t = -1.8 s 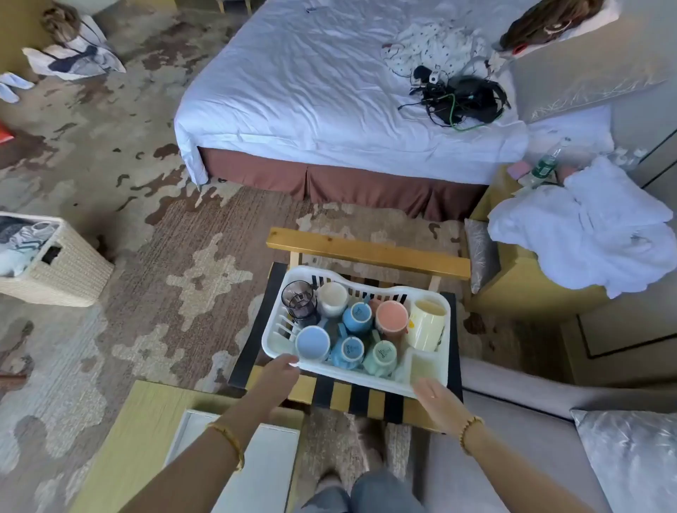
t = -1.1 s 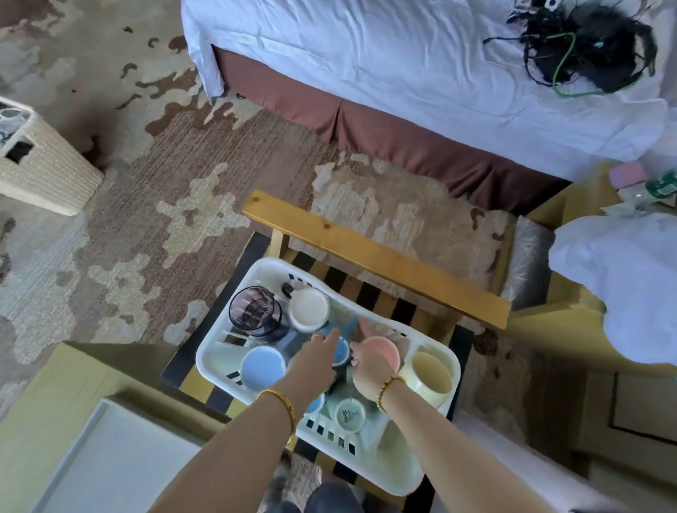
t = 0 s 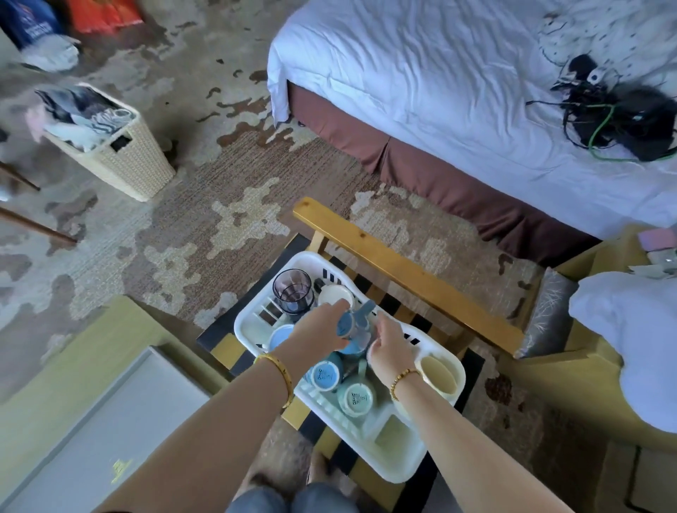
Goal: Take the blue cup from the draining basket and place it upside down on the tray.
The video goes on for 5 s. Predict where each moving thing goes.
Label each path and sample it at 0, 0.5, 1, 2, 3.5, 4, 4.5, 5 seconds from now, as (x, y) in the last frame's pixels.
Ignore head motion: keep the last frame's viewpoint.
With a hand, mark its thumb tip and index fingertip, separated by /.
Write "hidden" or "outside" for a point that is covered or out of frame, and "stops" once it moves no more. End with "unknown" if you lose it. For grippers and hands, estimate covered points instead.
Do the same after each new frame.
blue mug: (353, 330) (207, 372) (14, 463) (40, 509) (20, 497) (13, 489) (8, 492) (8, 492)
left hand: (345, 339)/(345, 307) (169, 398)/(177, 342) outside outside outside outside outside (126, 488)/(124, 463)
right hand: (377, 341)/(371, 311) (246, 344)/(230, 337) (53, 435)/(41, 428) (79, 507)/(72, 509) (47, 492)/(36, 489) (56, 498)/(46, 475) (78, 505)/(59, 484) (154, 467)/(143, 464)

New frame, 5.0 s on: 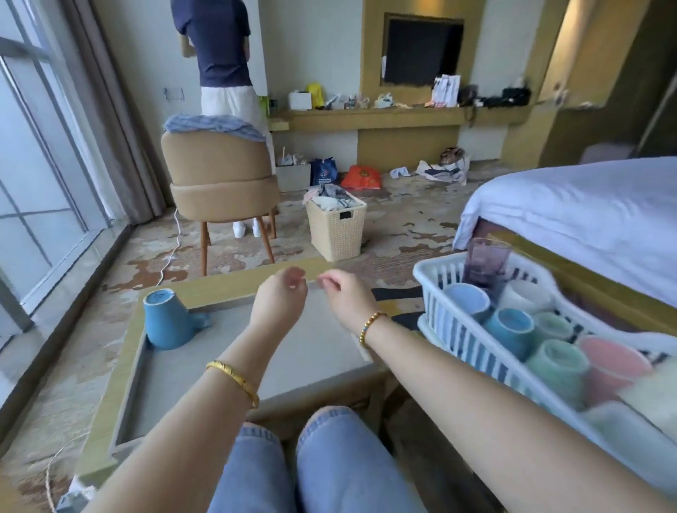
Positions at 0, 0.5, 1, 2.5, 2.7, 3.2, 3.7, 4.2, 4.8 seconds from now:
blue mug: (510, 332) (510, 332) (504, 328) (505, 306) (508, 309) (422, 261) (271, 302) (244, 320) (232, 309)
left hand: (298, 279)/(302, 270) (522, 307)/(512, 290) (521, 334)/(484, 303) (499, 265)/(471, 259) (488, 269)/(456, 275) (421, 229)/(397, 233) (277, 275)/(256, 265) (249, 311)/(234, 289) (234, 301)/(215, 277)
right hand: (325, 279)/(313, 281) (549, 287)/(530, 285) (516, 327)/(498, 326) (530, 291)/(518, 291) (543, 286)/(529, 287) (460, 249)/(448, 248) (304, 295)/(303, 300) (282, 316)/(277, 315) (240, 331)/(249, 307)

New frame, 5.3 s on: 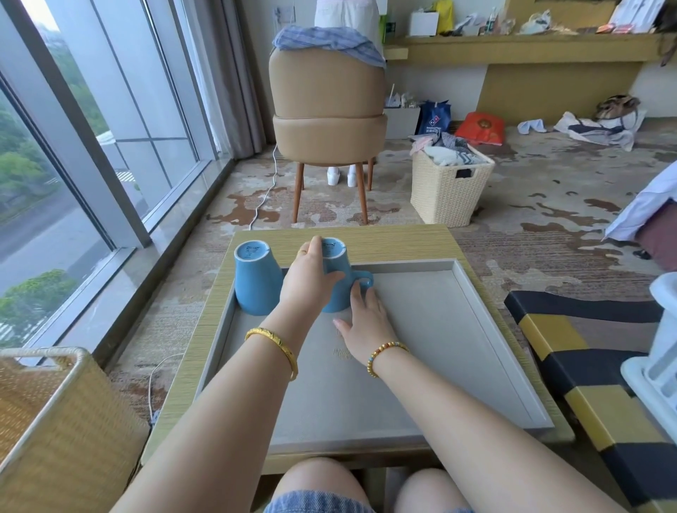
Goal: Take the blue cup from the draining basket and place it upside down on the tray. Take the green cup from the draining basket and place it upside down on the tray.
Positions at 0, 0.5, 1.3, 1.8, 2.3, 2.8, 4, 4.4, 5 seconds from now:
pale green mug: hidden hidden hidden hidden hidden outside outside (440, 330) (408, 299)
left hand: (340, 268)/(318, 232) (265, 273)/(253, 237) (298, 282)/(276, 240) (639, 293)/(614, 284) outside outside outside (489, 292)/(451, 256) (425, 299)/(412, 255)
right hand: (335, 315)/(357, 279) (338, 318)/(355, 283) (351, 326)/(361, 294) outside/(645, 299) outside outside outside (478, 333)/(450, 318) (449, 302)/(436, 299)

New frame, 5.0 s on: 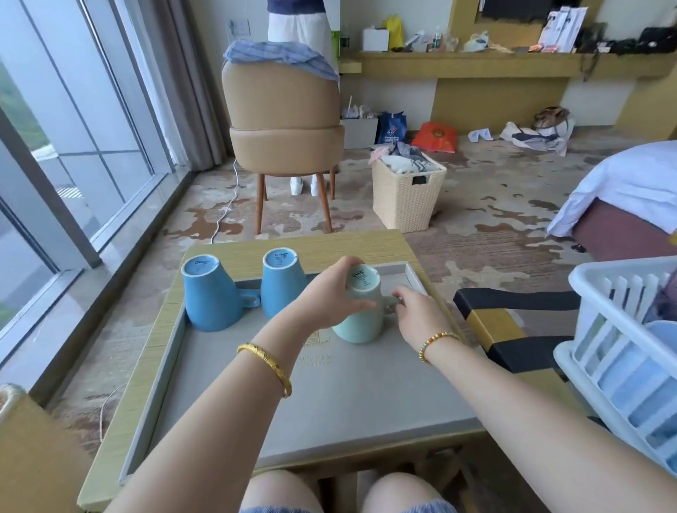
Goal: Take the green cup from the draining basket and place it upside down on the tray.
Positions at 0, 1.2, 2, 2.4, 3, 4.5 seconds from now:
pale green mug: (360, 304) (362, 278) (354, 277) stops
left hand: (375, 302)/(362, 261) (356, 276)/(355, 246) (346, 325)/(349, 315) (429, 275)/(431, 285) outside outside
right hand: (400, 303)/(389, 301) (367, 321)/(369, 301) (380, 325)/(373, 296) (486, 284)/(458, 281) outside outside

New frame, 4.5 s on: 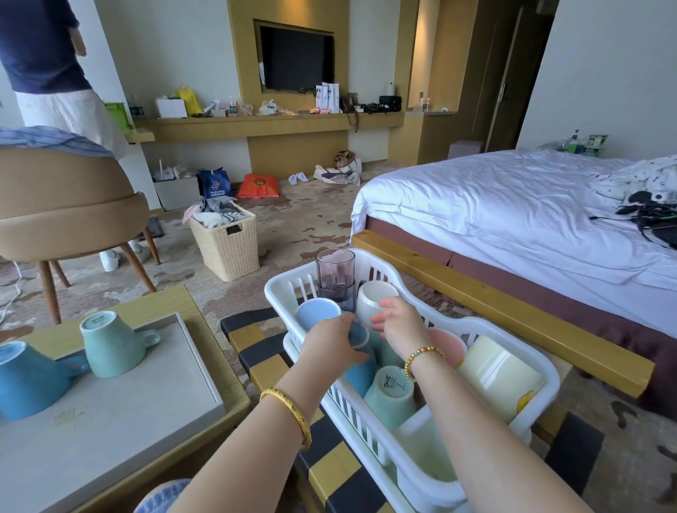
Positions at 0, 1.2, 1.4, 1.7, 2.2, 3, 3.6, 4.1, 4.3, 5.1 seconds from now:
blue mug: (359, 356) (346, 320) (342, 314) (311, 292) (120, 347) outside outside outside outside outside
left hand: (364, 350)/(352, 315) (338, 297)/(315, 275) (323, 289)/(300, 278) (296, 262)/(274, 273) (70, 331)/(33, 328) outside outside outside outside (341, 335)/(347, 326)
right hand: (385, 319)/(375, 307) (376, 303)/(363, 303) (369, 301)/(358, 307) (344, 277)/(334, 276) (129, 344)/(125, 348) outside outside (3, 429)/(8, 430) (51, 379)/(47, 393) (365, 317)/(353, 317)

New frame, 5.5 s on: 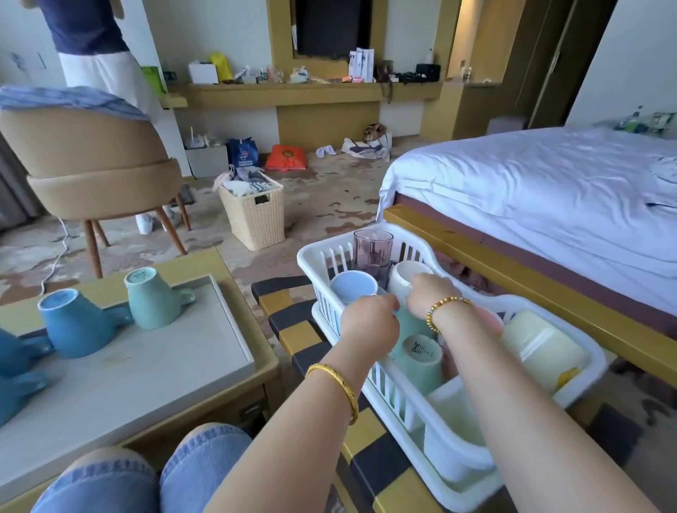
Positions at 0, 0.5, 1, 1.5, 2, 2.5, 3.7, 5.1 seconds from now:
pale green mug: (408, 326) (397, 328) (402, 302) (393, 273) (380, 273) (290, 261) (57, 358) (64, 359)
left hand: (384, 311)/(395, 300) (373, 314)/(384, 291) (393, 312)/(377, 283) (418, 299)/(375, 265) (403, 287)/(367, 261) (314, 269)/(294, 249) (93, 353)/(71, 330) (68, 339)/(55, 314)
right hand: (417, 295)/(416, 286) (387, 317)/(403, 310) (384, 280)/(409, 264) (379, 246)/(411, 236) (419, 230)/(398, 236) (346, 251)/(334, 249) (132, 348)/(137, 340) (139, 345)/(134, 339)

